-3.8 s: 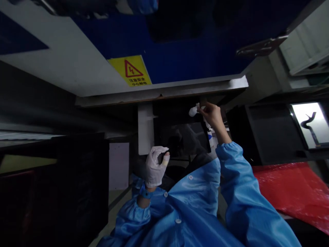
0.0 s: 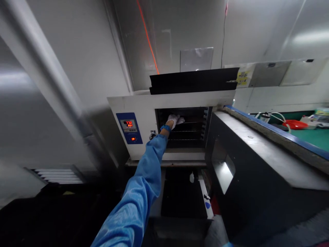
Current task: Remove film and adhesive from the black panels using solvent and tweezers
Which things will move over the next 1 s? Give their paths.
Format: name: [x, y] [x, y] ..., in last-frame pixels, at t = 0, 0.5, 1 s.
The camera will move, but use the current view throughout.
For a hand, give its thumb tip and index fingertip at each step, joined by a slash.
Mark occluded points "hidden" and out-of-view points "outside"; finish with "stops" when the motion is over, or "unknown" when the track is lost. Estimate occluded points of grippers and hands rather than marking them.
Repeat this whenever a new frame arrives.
blue oven door: [262, 175] [205, 158] [181, 126]
left hand: [180, 107]/[181, 109] [161, 169]/[161, 175] [166, 205]/[165, 204]

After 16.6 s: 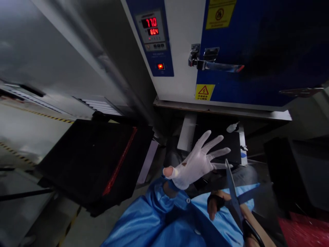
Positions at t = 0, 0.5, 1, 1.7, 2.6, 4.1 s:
black-handled scissors: hidden hidden hidden [195, 189] [238, 189] [248, 185]
left hand: [208, 144]/[205, 128] [192, 133]/[222, 139] [174, 127]/[196, 118] [219, 150]/[212, 137] [217, 162]/[213, 139] [219, 178]/[207, 135]

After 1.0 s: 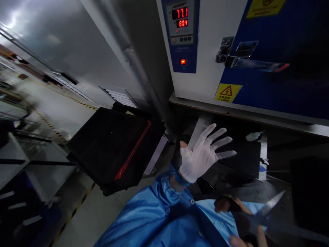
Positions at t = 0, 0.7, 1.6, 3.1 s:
black-handled scissors: hidden [203, 195] [254, 207] [266, 205]
left hand: [192, 128]/[214, 121] [236, 160]/[229, 144] [233, 172]/[231, 147] [232, 191]/[223, 141]

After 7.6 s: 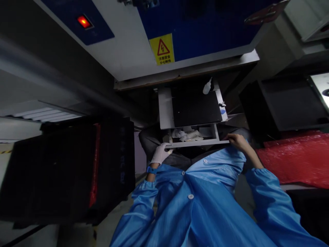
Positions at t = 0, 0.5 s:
left hand: [169, 150]/[171, 145] [186, 140]/[185, 132]
right hand: [219, 137]/[224, 140] [193, 138]/[195, 135]

